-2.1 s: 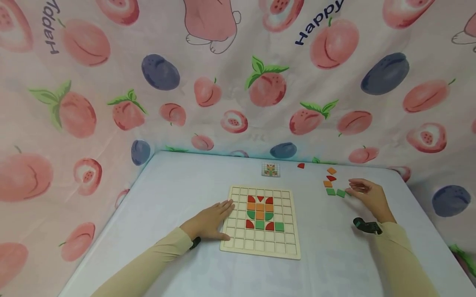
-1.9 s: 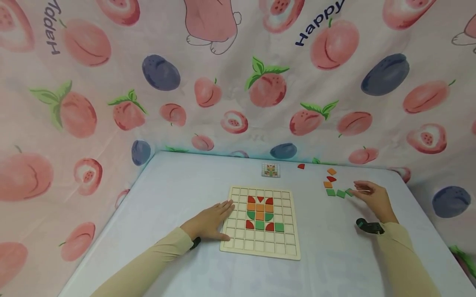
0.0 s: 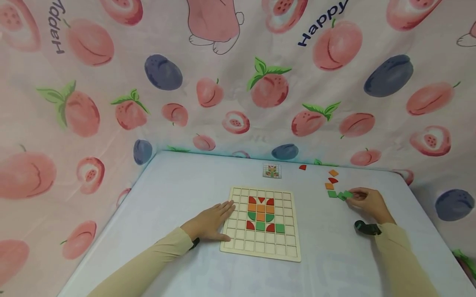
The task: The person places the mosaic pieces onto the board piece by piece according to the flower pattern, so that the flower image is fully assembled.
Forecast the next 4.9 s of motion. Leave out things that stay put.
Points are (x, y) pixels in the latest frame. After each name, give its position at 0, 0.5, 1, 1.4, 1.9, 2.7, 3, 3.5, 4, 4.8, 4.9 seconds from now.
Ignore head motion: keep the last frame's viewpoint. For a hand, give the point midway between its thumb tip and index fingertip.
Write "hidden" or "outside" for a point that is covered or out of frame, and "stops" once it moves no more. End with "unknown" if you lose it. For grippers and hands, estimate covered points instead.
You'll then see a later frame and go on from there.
green square tile: (347, 194) (318, 193) (287, 203) (266, 212) (247, 217) (241, 223) stops
right hand: (348, 197) (320, 195) (288, 204) (267, 213) (248, 219) (243, 225) (243, 225) (248, 219) (280, 203) (336, 189) (339, 189)

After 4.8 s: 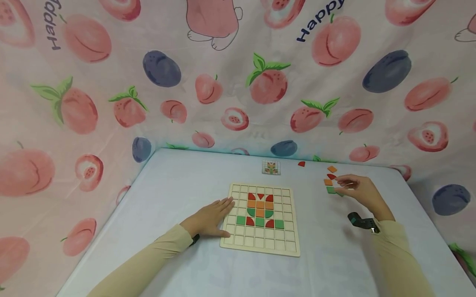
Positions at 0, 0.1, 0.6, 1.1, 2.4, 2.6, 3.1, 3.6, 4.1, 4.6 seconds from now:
green square tile: (340, 193) (340, 193) (340, 193) (341, 191) (312, 194) (303, 196) (282, 210) (266, 221) (261, 229) (260, 232)
right hand: (335, 185) (338, 185) (344, 187) (343, 191) (315, 196) (305, 198) (284, 211) (269, 222) (262, 231) (261, 234)

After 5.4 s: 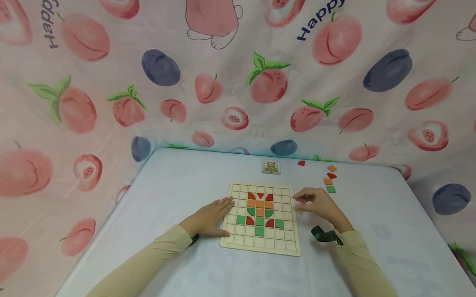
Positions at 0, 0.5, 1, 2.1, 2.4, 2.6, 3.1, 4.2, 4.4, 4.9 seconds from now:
orange square tile: (328, 181) (328, 181) (328, 181) (318, 181) (317, 181) (317, 181) (313, 183) (280, 218) (273, 226) (270, 231)
right hand: (294, 203) (329, 181) (334, 179) (319, 181) (317, 182) (316, 182) (314, 185) (281, 220) (274, 227) (271, 234)

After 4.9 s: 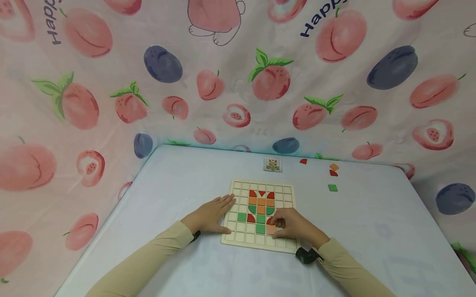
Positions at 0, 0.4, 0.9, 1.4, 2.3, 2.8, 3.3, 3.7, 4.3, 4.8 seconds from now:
orange square tile: (334, 167) (334, 167) (334, 167) (334, 167) (334, 167) (334, 167) (334, 167) (334, 167) (337, 174) (336, 178)
right hand: (272, 231) (272, 232) (274, 227) (309, 189) (341, 157) (339, 162) (336, 167) (335, 169) (337, 176) (337, 181)

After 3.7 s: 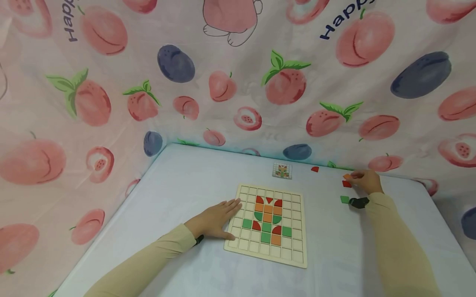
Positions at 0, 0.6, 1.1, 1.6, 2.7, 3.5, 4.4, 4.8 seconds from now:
orange square tile: (348, 177) (351, 184) (350, 189) (328, 195) (263, 229) (257, 235) stops
right hand: (349, 178) (351, 186) (350, 191) (329, 196) (265, 231) (258, 237) stops

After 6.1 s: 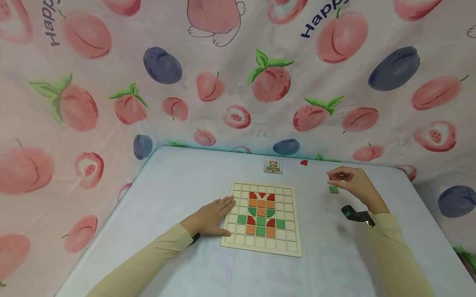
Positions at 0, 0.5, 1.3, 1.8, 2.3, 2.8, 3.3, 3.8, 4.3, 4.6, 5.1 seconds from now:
red quarter-circle tile: (333, 180) (333, 180) (332, 179) (333, 177) (328, 177) (330, 181) (330, 183) (330, 183) (328, 183) stops
right hand: (327, 179) (339, 174) (332, 181) (330, 181) (324, 179) (330, 182) (332, 184) (333, 183) (329, 184) (328, 184) (323, 184)

